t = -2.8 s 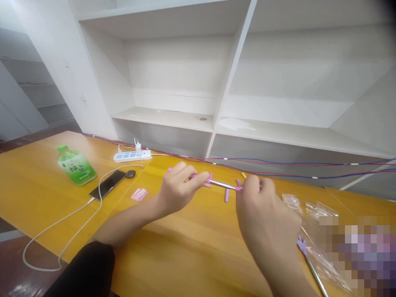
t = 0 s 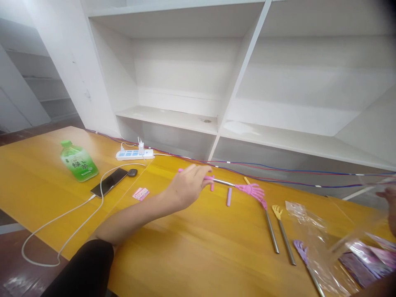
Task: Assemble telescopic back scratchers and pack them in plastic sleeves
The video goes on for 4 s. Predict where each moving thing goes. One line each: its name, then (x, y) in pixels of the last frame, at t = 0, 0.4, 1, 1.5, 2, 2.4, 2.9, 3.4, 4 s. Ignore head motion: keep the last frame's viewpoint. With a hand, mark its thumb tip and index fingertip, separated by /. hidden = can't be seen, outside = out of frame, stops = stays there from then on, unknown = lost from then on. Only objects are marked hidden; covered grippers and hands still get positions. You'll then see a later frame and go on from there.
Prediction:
pink telescopic back scratcher: (222, 182) (222, 174) (213, 172) (239, 195) (241, 186) (232, 199) (230, 202) (229, 190) (228, 181)
clear plastic sleeve: hidden (272, 198) (218, 203) (221, 218) (196, 168) (182, 157) (174, 164) (196, 173) (200, 170)
left hand: (211, 180)/(210, 175) (226, 206)/(227, 200) (231, 215)/(205, 201) (223, 232)/(211, 212) (213, 185)/(194, 179) (203, 178)/(187, 174) (220, 191)/(215, 179) (215, 175)/(215, 183) (210, 168)/(207, 169)

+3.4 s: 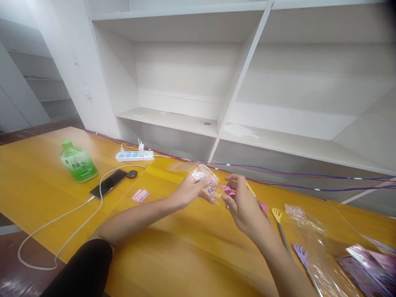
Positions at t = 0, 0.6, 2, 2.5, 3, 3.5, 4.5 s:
pink telescopic back scratcher: (230, 193) (228, 183) (223, 189) (223, 190) (219, 181) (221, 183) (214, 183)
clear plastic sleeve: (197, 175) (201, 172) (201, 172) (207, 178) (191, 158) (194, 161) (198, 165)
left hand: (216, 177)/(215, 185) (210, 170)/(208, 171) (214, 176)/(214, 177) (222, 188)/(221, 187) (204, 165)/(201, 161) (201, 162)/(205, 168) (212, 172)/(214, 175)
right hand: (221, 189)/(224, 182) (229, 184)/(224, 188) (220, 189)/(222, 191) (219, 189)/(227, 178) (223, 185)/(222, 191) (227, 187)/(225, 198) (214, 187)/(213, 196)

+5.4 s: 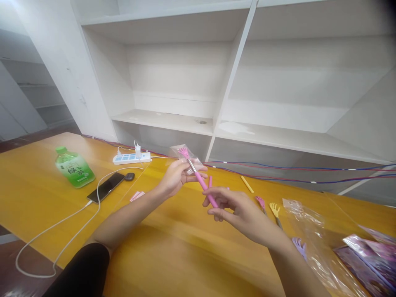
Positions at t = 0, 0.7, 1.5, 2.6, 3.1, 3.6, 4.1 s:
pink telescopic back scratcher: (198, 176) (199, 172) (203, 176) (215, 188) (215, 186) (208, 183) (205, 175)
clear plastic sleeve: (188, 160) (192, 161) (200, 171) hidden (211, 189) (206, 183) (203, 172)
left hand: (193, 163)/(197, 162) (209, 175)/(210, 178) (221, 190)/(223, 197) (219, 190)/(227, 208) (206, 174)/(223, 198) (208, 177)/(215, 192) (215, 182)/(217, 189)
right hand: (208, 210)/(202, 194) (208, 200)/(207, 189) (218, 193)/(216, 194) (215, 193)/(213, 190) (222, 200)/(219, 200) (220, 206)/(224, 214) (213, 208)/(211, 207)

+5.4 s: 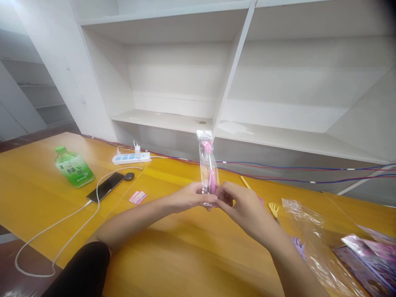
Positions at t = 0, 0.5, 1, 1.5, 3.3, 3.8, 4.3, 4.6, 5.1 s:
pink telescopic back scratcher: (210, 169) (208, 164) (201, 162) (184, 148) (206, 184) (189, 173) (184, 167) (185, 166) (186, 172)
clear plastic sleeve: (208, 167) (204, 160) (197, 153) (178, 144) (204, 179) (188, 168) (186, 159) (189, 156) (191, 162)
small pink and white label: (139, 197) (139, 197) (139, 197) hidden hidden (202, 172) (205, 173) (202, 176) (207, 160)
left hand: (220, 199)/(221, 199) (220, 202)/(223, 194) (210, 193)/(210, 191) (198, 177)/(198, 173) (213, 200)/(211, 197) (193, 163)/(192, 166) (200, 170)/(196, 167) (201, 173)/(197, 170) (194, 161)/(198, 166)
right hand: (213, 198)/(218, 204) (215, 196)/(230, 203) (214, 187)/(217, 202) (152, 237)/(154, 211) (147, 163)/(150, 174) (196, 158)/(197, 159) (201, 161)/(205, 158) (197, 168)/(199, 164) (212, 163)/(214, 163)

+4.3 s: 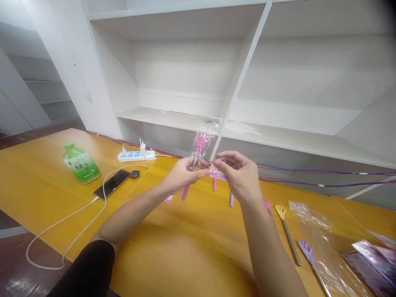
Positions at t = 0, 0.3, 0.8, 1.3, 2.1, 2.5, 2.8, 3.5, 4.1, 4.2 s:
pink telescopic back scratcher: (194, 167) (195, 165) (197, 172) (201, 188) (194, 196) (193, 193) (188, 196) (193, 196) stops
clear plastic sleeve: (197, 158) (199, 155) (202, 162) (207, 176) (196, 191) (195, 187) (191, 189) (195, 189) stops
small pink and white label: (217, 173) (214, 177) (220, 160) (215, 157) (210, 162) (209, 166) (207, 166) (207, 165) (214, 168) (216, 168)
left hand: (211, 170)/(205, 166) (213, 173)/(207, 170) (206, 161)/(208, 165) (216, 175)/(219, 169) (213, 169)/(214, 168) (211, 165)/(207, 176) (211, 167)/(207, 170) stops
right hand: (213, 161)/(216, 158) (209, 168)/(209, 164) (226, 163)/(228, 164) (222, 163)/(221, 164) (212, 167)/(207, 162) (210, 169)/(208, 169) (211, 172)/(209, 172) (212, 174)/(213, 175) (213, 171)/(212, 175) (213, 171)/(214, 174)

